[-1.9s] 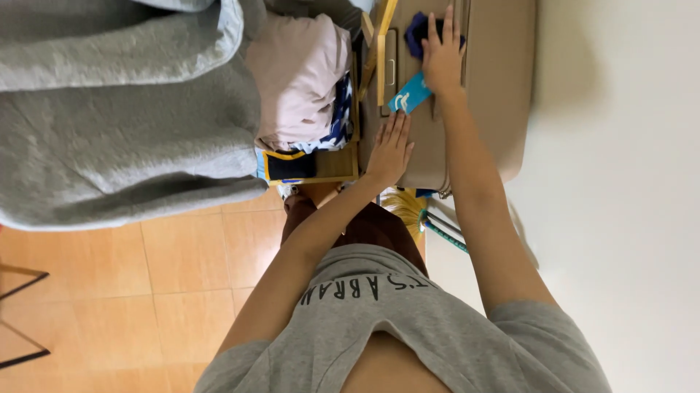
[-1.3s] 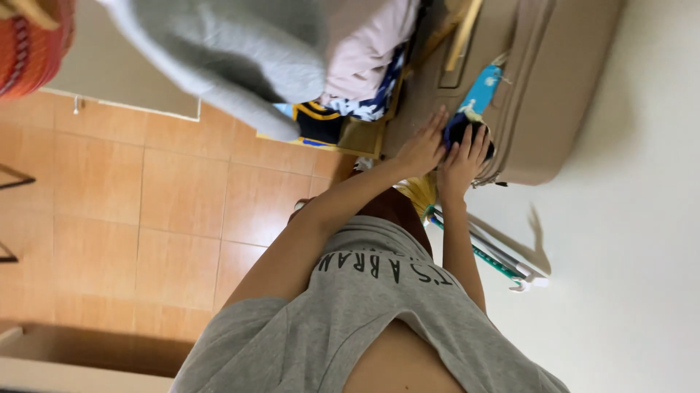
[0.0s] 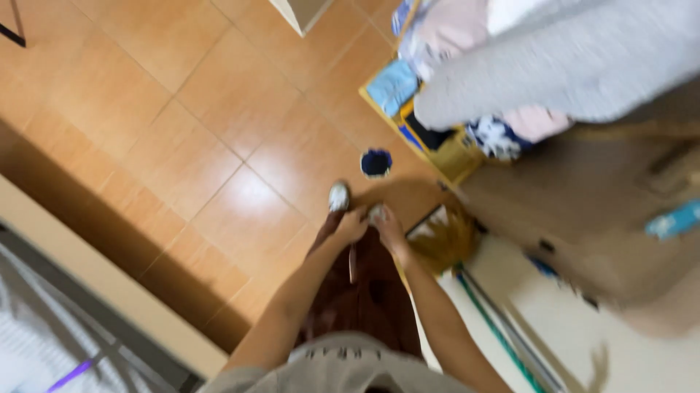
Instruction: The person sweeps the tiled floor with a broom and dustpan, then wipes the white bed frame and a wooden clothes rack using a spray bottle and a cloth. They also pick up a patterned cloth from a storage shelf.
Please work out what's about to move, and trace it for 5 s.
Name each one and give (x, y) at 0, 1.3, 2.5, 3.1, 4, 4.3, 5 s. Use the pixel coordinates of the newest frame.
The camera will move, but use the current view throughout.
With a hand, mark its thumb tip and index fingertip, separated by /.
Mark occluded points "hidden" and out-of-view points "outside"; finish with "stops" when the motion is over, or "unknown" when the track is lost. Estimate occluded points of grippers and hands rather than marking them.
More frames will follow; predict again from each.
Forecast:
round dark blue cloth pad with pale trim: (375, 163) (359, 187) outside outside outside outside outside
left hand: (368, 218)/(368, 209) (355, 192)/(346, 182) outside outside outside outside outside
right hand: (374, 216)/(376, 202) (368, 189)/(366, 188) (51, 17)/outside outside outside outside outside

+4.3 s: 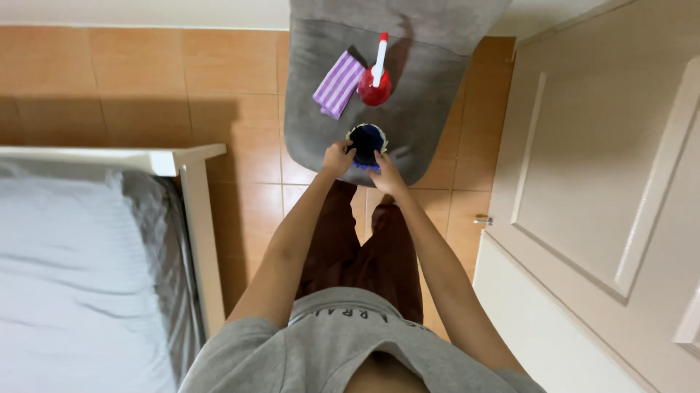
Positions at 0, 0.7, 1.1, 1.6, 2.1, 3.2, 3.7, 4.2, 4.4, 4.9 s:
round dark blue cloth pad with pale trim: (366, 145) (338, 168) (338, 168) hidden hidden hidden hidden hidden hidden hidden
left hand: (357, 150)/(353, 141) (326, 224)/(333, 213) (343, 317)/(351, 312) outside/(347, 388) outside outside outside outside outside outside
right hand: (368, 167)/(377, 147) (351, 239)/(361, 235) (318, 352)/(334, 368) outside outside outside outside outside outside outside

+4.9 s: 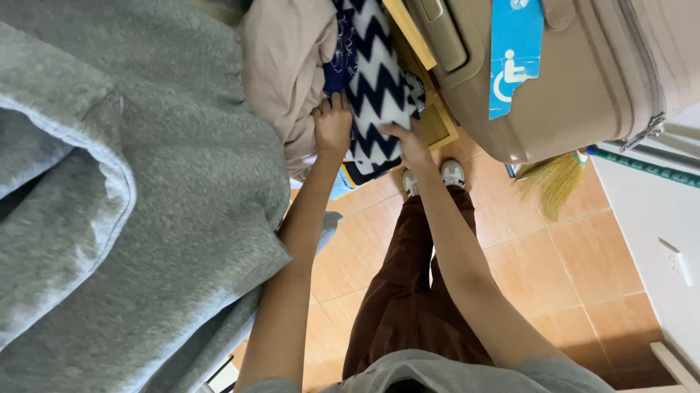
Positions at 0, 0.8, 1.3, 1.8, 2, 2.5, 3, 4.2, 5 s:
navy and white zigzag cloth: (377, 93) (405, 146) (432, 181) (447, 202) (426, 218) (366, 379) outside outside outside
left hand: (340, 113)/(339, 95) (349, 122)/(366, 113) (383, 192)/(385, 170) (424, 325)/(392, 264) (431, 351)/(388, 318) outside outside outside outside
right hand: (383, 128)/(383, 115) (429, 222)/(430, 201) (476, 284)/(474, 233) (496, 276)/(477, 241) (501, 293)/(471, 260) outside outside outside outside

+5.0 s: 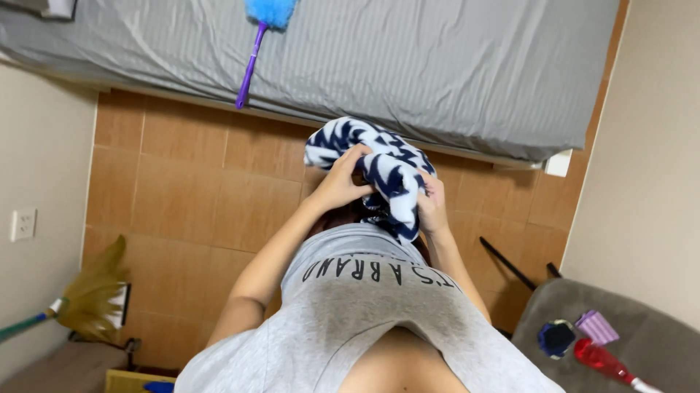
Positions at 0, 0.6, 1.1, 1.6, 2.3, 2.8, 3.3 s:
navy and white zigzag cloth: (374, 169) (399, 43) (386, 15) stops
rainbow duster with purple handle: (269, 13) (269, 13) (269, 13) (293, 9) (339, 8) (490, 199) (448, 288)
left hand: (374, 186)/(371, 153) (395, 48)/(386, 20) (297, 88)/(299, 71) (261, 85)/(249, 75) (265, 89)/(264, 88) (376, 141)/(374, 134) (462, 176)/(464, 169)
right hand: (411, 190)/(401, 177) (445, 48)/(441, 33) (327, 100)/(318, 85) (280, 66)/(283, 59) (285, 72)/(283, 69) (412, 158)/(414, 151) (480, 226)/(478, 215)

